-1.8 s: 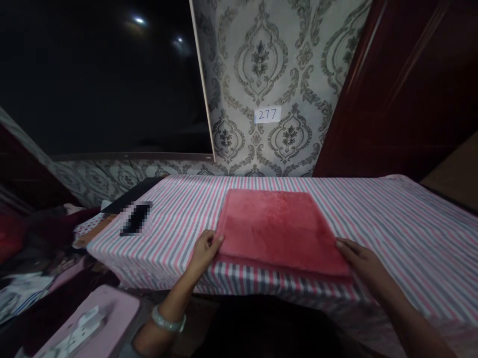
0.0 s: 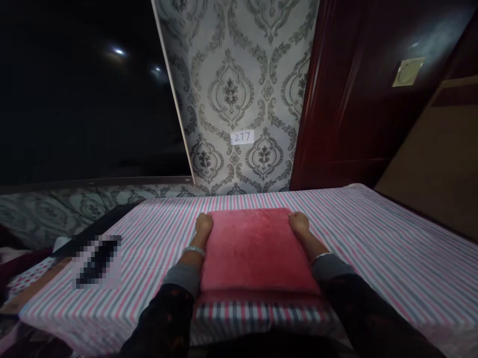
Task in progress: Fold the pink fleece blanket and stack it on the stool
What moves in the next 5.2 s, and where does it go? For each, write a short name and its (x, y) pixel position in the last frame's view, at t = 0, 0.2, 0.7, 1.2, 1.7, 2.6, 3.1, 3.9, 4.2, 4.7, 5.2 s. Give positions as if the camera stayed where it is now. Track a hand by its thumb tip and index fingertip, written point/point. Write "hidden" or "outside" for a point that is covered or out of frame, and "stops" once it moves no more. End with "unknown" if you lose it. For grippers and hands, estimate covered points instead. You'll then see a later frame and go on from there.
left hand: (213, 214)/(207, 213) (211, 215)/(205, 215) (236, 255)/(228, 231) (233, 256)/(228, 232) (214, 290)/(219, 263) (252, 258)/(247, 235) (259, 268)/(253, 245) (216, 270)/(211, 249) (228, 225)/(222, 213) stops

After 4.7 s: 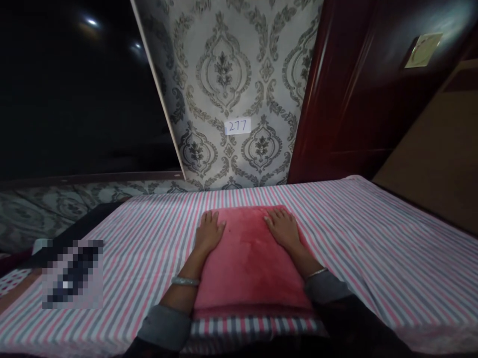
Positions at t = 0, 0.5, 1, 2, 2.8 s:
left hand: (222, 222)/(217, 213) (223, 223)/(217, 213) (223, 220)/(217, 212) (226, 286)/(223, 257) (251, 308)/(253, 274)
right hand: (267, 218)/(268, 210) (268, 217)/(268, 210) (268, 216)/(268, 209) (292, 296)/(289, 264) (323, 300)/(306, 270)

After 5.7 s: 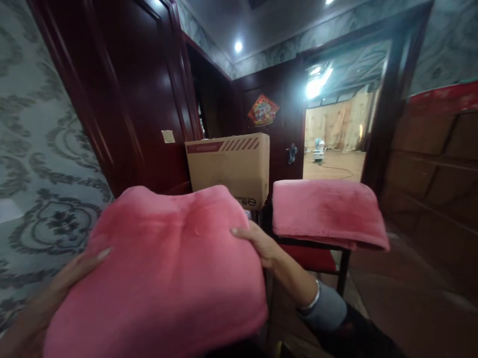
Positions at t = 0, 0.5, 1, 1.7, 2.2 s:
pink fleece blanket: (163, 266) (300, 184) (320, 197) stops
left hand: (120, 241)/(119, 237) (255, 158)/(256, 158) (282, 176)/(284, 179) (281, 174)/(282, 178) unknown

